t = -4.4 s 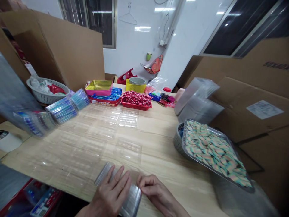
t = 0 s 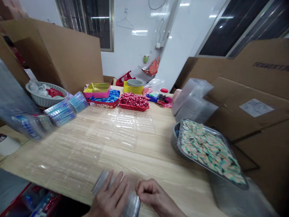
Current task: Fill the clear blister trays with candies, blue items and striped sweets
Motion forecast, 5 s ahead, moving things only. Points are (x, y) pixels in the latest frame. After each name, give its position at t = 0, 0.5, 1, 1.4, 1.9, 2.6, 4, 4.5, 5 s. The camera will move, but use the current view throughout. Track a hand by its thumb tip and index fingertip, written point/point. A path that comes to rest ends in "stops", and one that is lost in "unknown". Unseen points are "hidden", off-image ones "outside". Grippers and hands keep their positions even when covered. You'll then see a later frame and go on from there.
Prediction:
small stack of clear blister trays: (117, 194) (121, 203) (122, 203) (119, 209) (118, 206) (113, 213) hidden (115, 209) outside
clear blister tray: hidden (136, 179) (158, 160) stops
clear blister tray: hidden hidden hidden hidden hidden hidden (145, 181) (149, 161) (147, 164)
left hand: (124, 198)/(130, 187) outside/(134, 194) outside/(134, 192) outside/(130, 196) (124, 215)/(130, 193) outside/(125, 201) unknown
right hand: (139, 198)/(141, 203) (154, 175)/(157, 185) (155, 176)/(155, 181) (138, 201)/(140, 213) (138, 194)/(143, 203) (133, 180)/(135, 186) (153, 186)/(155, 165) (153, 161)/(147, 147) (135, 216)/outside

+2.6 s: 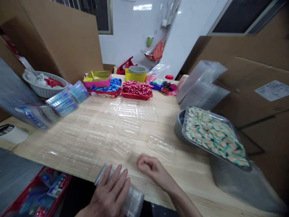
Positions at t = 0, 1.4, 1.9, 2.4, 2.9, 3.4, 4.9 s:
small stack of clear blister trays: (120, 190) hidden (121, 187) (122, 194) (129, 207) (122, 202) hidden
clear blister tray: hidden (148, 164) (152, 147) (151, 150) stops
clear blister tray: hidden hidden hidden hidden (140, 188) (157, 178) (157, 178)
right hand: (138, 163)/(140, 169) (156, 168)/(158, 150) (156, 146)/(150, 134) (140, 193)/(144, 200) (152, 186)/(157, 196) (173, 164)/(178, 169) (123, 163)/(123, 167)

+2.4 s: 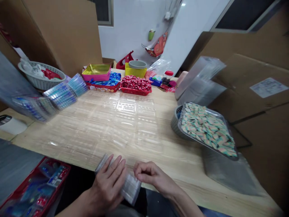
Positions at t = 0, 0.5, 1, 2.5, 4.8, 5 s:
small stack of clear blister trays: (119, 179) (127, 192) (120, 189) hidden (188, 75) (224, 79)
clear blister tray: hidden (136, 175) (153, 167) (153, 167) hidden hidden
left hand: (121, 185)/(128, 171) (123, 199)/(133, 185) (116, 191)/(128, 178) unknown
right hand: (136, 177)/(139, 184) (148, 172)/(151, 182) (168, 155)/(173, 159) (121, 153)/(121, 156) (198, 87)/(200, 80) (232, 96)/(245, 85)

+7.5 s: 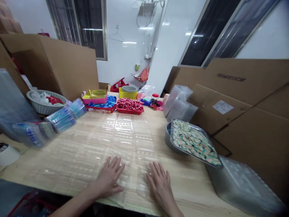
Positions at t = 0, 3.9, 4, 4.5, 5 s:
clear blister tray: (150, 182) (146, 171) (146, 171) (146, 171) hidden
clear blister tray: (115, 181) (117, 142) (117, 142) (117, 142) hidden
left hand: (122, 190)/(126, 166) (80, 137)/(76, 134) (80, 137)/(76, 133) (111, 131)/(109, 125) (127, 122)/(124, 118)

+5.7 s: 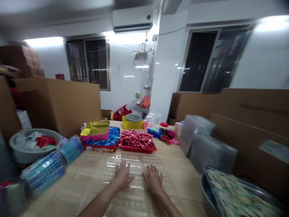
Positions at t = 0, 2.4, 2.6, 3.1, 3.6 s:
handful of red wrapped candies: hidden (136, 138) (143, 159) (137, 195) (125, 190)
red wrapped candy: hidden hidden hidden (153, 191) (159, 164)
left hand: (134, 176)/(130, 164) (136, 130)/(137, 131) (140, 154)/(140, 152) (134, 187)/(134, 182) (125, 184)/(125, 175)
right hand: (146, 174)/(148, 168) (160, 185)/(158, 179) (157, 170)/(158, 164) (156, 189)/(154, 191) (163, 158)/(164, 160)

